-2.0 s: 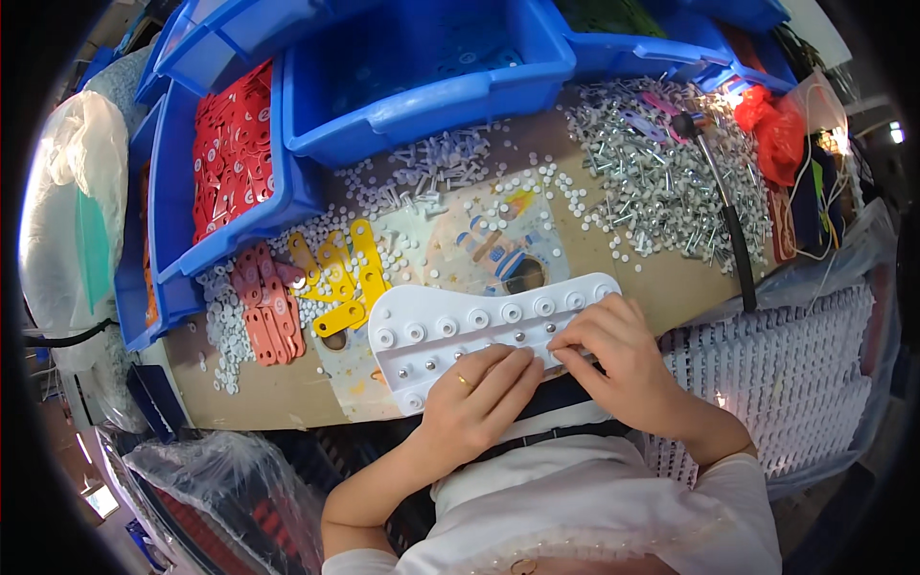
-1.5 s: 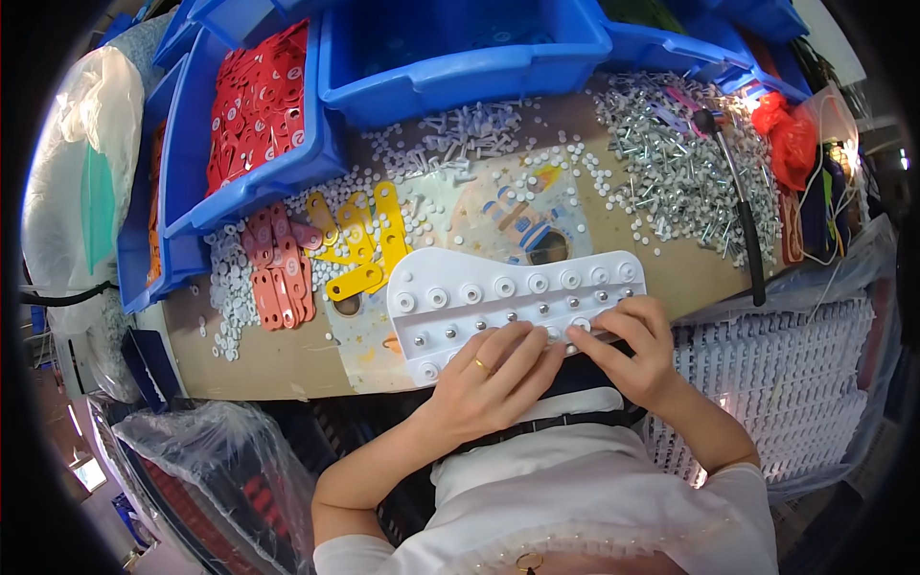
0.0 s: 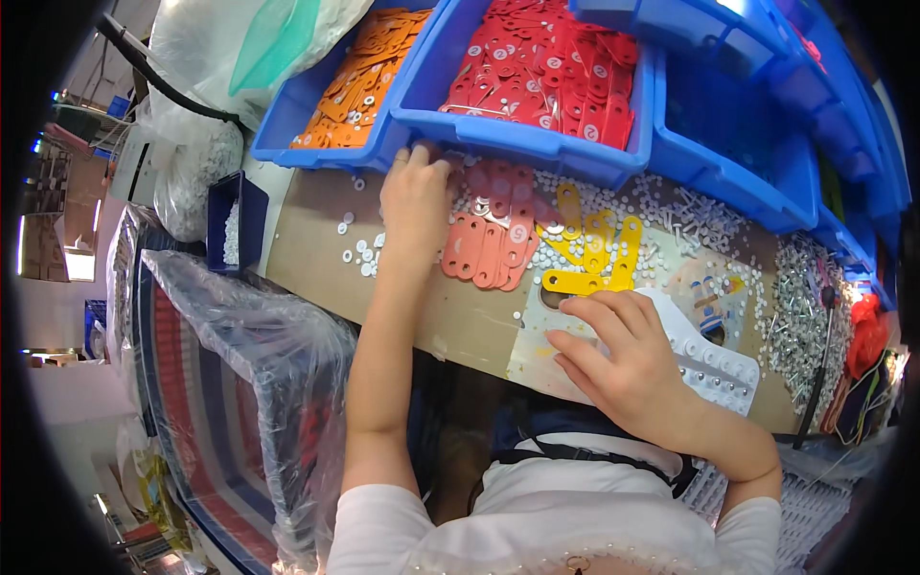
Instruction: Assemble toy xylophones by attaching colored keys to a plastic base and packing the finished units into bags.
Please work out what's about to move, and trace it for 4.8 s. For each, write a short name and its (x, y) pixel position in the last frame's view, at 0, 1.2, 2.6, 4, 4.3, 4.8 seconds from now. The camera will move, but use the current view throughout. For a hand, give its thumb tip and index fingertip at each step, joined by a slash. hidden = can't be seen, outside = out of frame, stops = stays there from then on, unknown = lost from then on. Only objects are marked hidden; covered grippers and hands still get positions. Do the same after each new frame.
white xylophone base: (690, 359) (673, 362) (662, 358) (685, 363) stops
left hand: (446, 182)/(453, 163) (713, 382)/(736, 370) (683, 406)/(723, 382) (447, 185)/(446, 175) (454, 179)/(462, 164) (606, 345)/(618, 330)
right hand: (569, 362)/(559, 339) (739, 384)/(742, 376) (721, 395)/(734, 388) (550, 370)/(542, 349) (553, 368)/(548, 349) (641, 379)/(649, 355)

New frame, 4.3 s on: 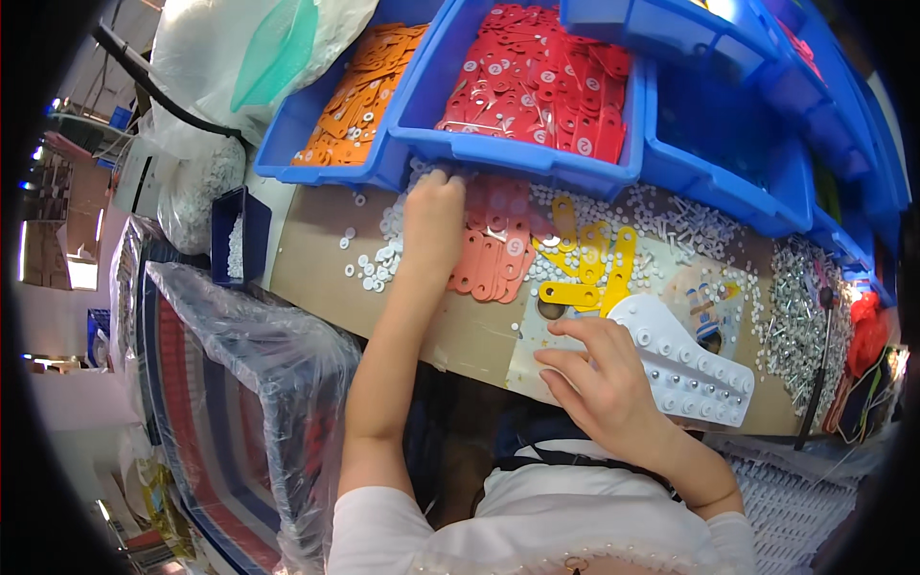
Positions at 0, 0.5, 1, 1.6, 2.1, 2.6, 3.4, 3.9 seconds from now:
white xylophone base: (684, 368) (684, 368) (664, 375) (652, 378) (653, 375) (649, 381) (663, 367) (675, 371)
left hand: (453, 192)/(461, 177) (602, 353)/(614, 338) (677, 412)/(701, 396) (677, 434)/(713, 415) (676, 432)/(709, 415) (678, 440)/(709, 421) (528, 247)/(512, 183) (337, 121)/(332, 121)
right hand: (551, 377)/(546, 358) (638, 386)/(646, 362) (726, 426)/(732, 415) (722, 421)/(730, 413) (720, 423)/(732, 412) (712, 431)/(726, 422) (694, 416)/(720, 359) (609, 181)/(584, 143)

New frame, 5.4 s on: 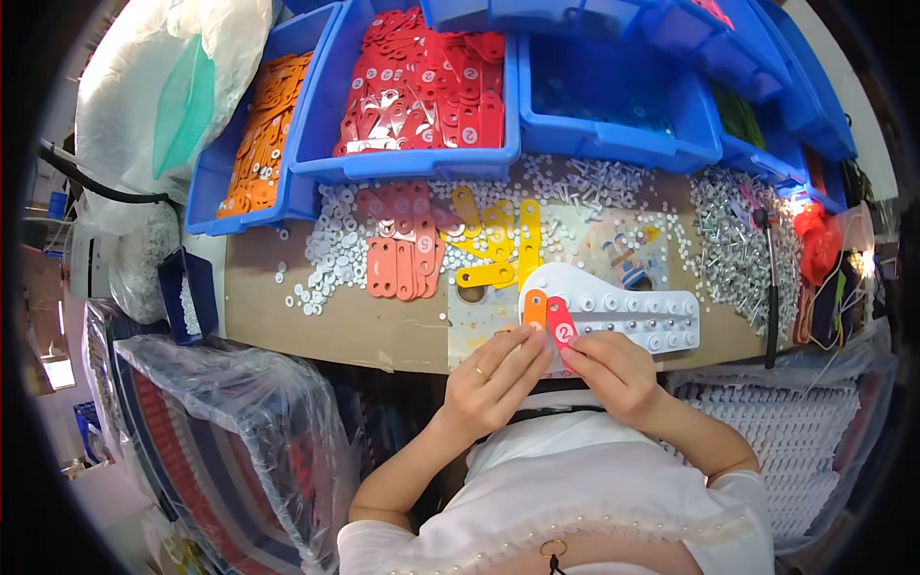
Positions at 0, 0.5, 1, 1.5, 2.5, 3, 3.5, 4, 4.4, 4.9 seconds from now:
green number 4 key: hidden hidden hidden hidden (714, 229) (610, 329) stops
salmon number 5 key: hidden hidden hidden hidden hidden hidden hidden (391, 260) (396, 234) (451, 293)
left hand: (531, 368)/(541, 347) (542, 382)/(539, 362) (570, 182)/(578, 161) (536, 109)/(539, 108) (569, 374)/(585, 362) (576, 376)/(587, 364) (523, 347)/(530, 324) (435, 251)/(419, 239) (394, 252)/(392, 245) (424, 305)/(438, 290)
right hand: (578, 364)/(571, 349) (571, 376)/(568, 357) (630, 301)/(635, 267) (728, 133)/(728, 121) (720, 229)/(725, 194) (607, 320)/(608, 294) (617, 357)/(604, 296) (473, 245)/(459, 233) (483, 225)/(489, 215) (489, 230)/(489, 211)

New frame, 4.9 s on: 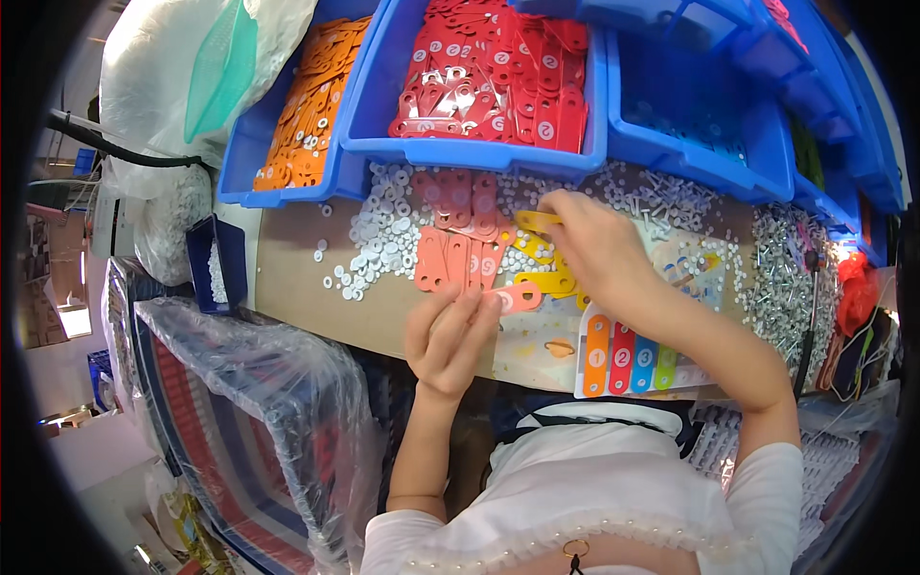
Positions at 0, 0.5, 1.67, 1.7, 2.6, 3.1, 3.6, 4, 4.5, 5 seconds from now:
salmon number 5 key: (506, 299) (676, 368) (678, 356) (676, 356) (685, 353) stops
yellow number 6 key: (540, 223) (736, 323) (698, 353) stops
pink number 7 key: hidden hidden hidden hidden (785, 258) (765, 279) (730, 312) (715, 351) (718, 359) (720, 361)
purple number 8 key: hidden hidden hidden hidden hidden hidden (809, 256) (780, 349) (736, 347) (734, 357)
left hand: (473, 306)/(493, 296) (624, 350)/(656, 332) (663, 380)/(673, 351) (663, 381)/(675, 351) (752, 250)/(781, 241) (778, 246)/(791, 242) (683, 316)/(704, 300) (681, 393)/(709, 366) (695, 386)/(718, 337) (648, 358)/(656, 312)
right hand: (550, 235)/(553, 215) (724, 353)/(729, 336) (673, 386)/(684, 378) (672, 386)/(684, 377) (802, 284)/(812, 267) (807, 278)/(815, 263) (794, 273)/(797, 263) (774, 337)/(768, 335) (724, 379)/(730, 361) (732, 369)/(737, 352)

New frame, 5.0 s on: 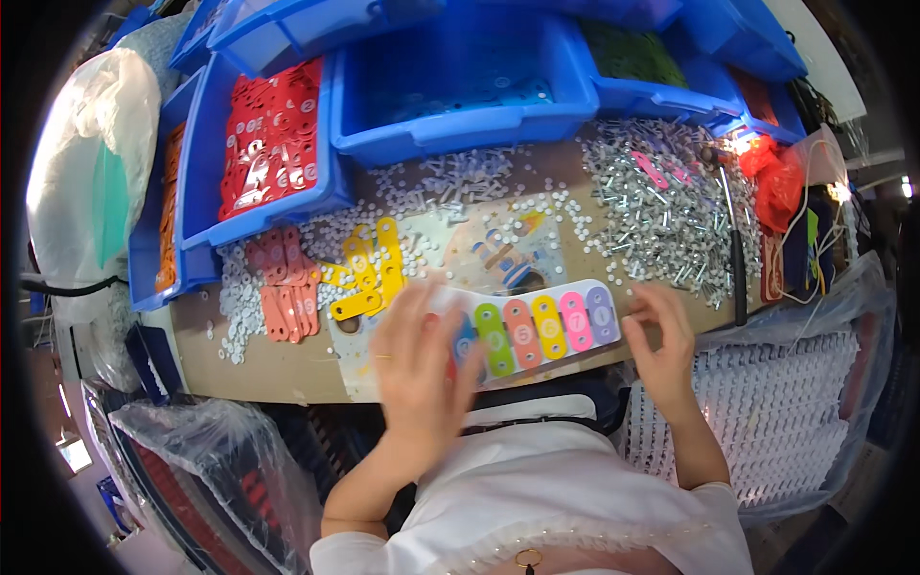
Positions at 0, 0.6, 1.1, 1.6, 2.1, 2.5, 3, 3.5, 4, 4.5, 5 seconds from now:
white plastic pin: hidden hidden (441, 302) (432, 328) stops
white plastic pin: hidden hidden hidden hidden hidden (418, 221) (435, 386) (437, 388) (428, 394) stops
white plastic pin: hidden hidden hidden hidden hidden (477, 252) (459, 383) (455, 386) stops
white plastic pin: hidden hidden hidden hidden hidden hidden hidden hidden hidden (401, 253) (462, 320)
left hand: (490, 350)/(468, 302) (460, 239)/(462, 224) (395, 331)/(394, 311) (416, 358)/(421, 331) (394, 224)/(398, 207) (414, 236)/(410, 220) (431, 404)/(428, 391) (443, 417)/(436, 394) (429, 200)/(429, 195) (399, 270)/(400, 251) (456, 337)/(461, 317)
right hand: (623, 327)/(619, 308) (493, 208)/(493, 198) (465, 306)/(462, 295) (455, 346)/(444, 330) (436, 245)/(433, 232) (495, 267)/(487, 254) (478, 393)/(473, 385) (470, 396)/(467, 385) (475, 211)/(475, 203) (490, 211)/(486, 195) (515, 296)/(505, 280)

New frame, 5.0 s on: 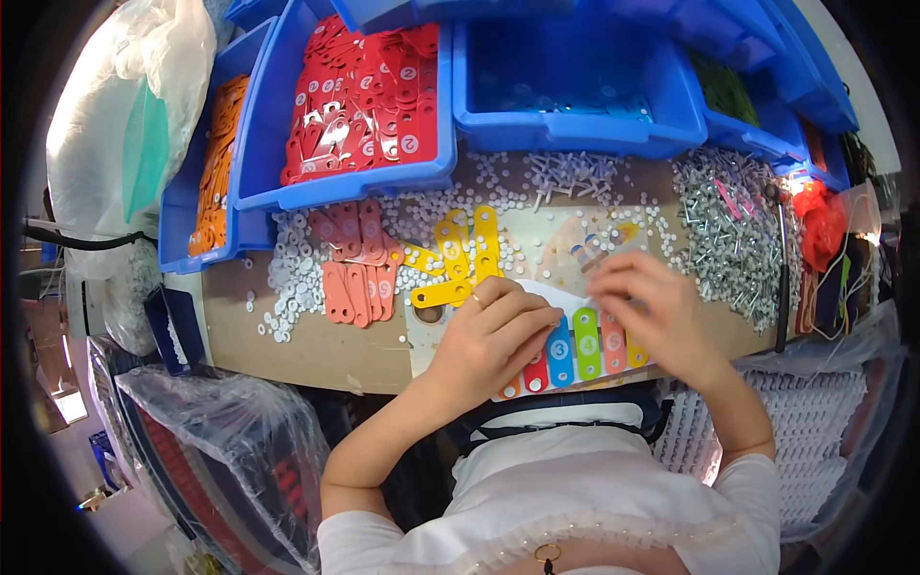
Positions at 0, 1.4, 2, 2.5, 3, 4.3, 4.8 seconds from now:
white plastic pin: (589, 298) (585, 321) stops
left hand: (542, 334)/(556, 315) (525, 238)/(530, 216) (550, 385)/(563, 366) (551, 402)/(558, 376) (547, 217)/(556, 206) (597, 353)/(627, 312) (555, 232)/(566, 216)
right hand: (606, 300)/(600, 282) (614, 197)/(612, 181) (597, 379)/(596, 367) (596, 400)/(592, 380) (614, 202)/(614, 188) (631, 343)/(632, 326) (598, 191)/(599, 180)

